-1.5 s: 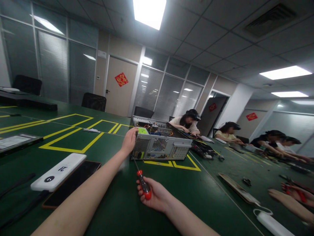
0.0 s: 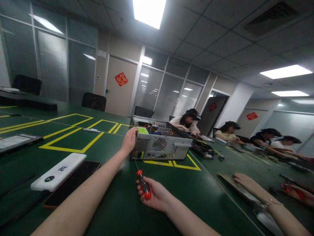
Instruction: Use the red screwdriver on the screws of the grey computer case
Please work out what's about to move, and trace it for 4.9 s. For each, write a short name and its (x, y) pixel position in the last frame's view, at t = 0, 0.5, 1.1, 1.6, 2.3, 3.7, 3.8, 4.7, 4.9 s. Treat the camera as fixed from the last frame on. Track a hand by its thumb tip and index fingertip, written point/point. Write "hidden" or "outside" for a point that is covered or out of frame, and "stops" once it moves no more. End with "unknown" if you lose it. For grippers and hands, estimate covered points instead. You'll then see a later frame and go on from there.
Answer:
right hand: (144, 177)/(138, 181) (143, 181)/(138, 181) (140, 178)/(137, 182) (140, 188)/(135, 179) (141, 181)/(138, 182) (143, 176)/(138, 179) (143, 178)/(137, 182) (141, 180)/(137, 181) (140, 183)/(137, 182)

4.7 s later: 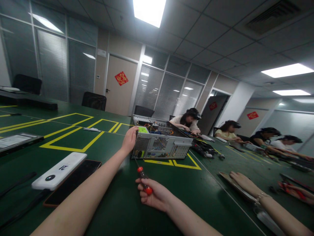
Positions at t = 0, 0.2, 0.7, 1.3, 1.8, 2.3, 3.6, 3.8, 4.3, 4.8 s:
red and black screwdriver: (143, 178) (143, 179) (142, 180) (141, 181) (141, 181) (141, 181) (141, 181) (139, 182) stops
right hand: (142, 179)/(137, 180) (140, 182)/(138, 181) (141, 180)/(136, 182) (141, 181)/(136, 182) (142, 178)/(136, 183) (141, 178)/(136, 184) (143, 175)/(136, 183) (141, 186)/(136, 183) (137, 183)/(137, 183) (138, 181)/(136, 183)

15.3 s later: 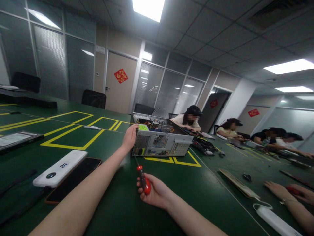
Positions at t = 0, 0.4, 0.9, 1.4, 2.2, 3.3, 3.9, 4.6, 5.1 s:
right hand: (144, 173)/(139, 179) (144, 174)/(139, 179) (144, 174)/(139, 179) (144, 174)/(139, 179) (144, 175)/(138, 180) (140, 180)/(136, 179) (142, 185)/(137, 181) (140, 181)/(140, 180) (141, 182)/(136, 179)

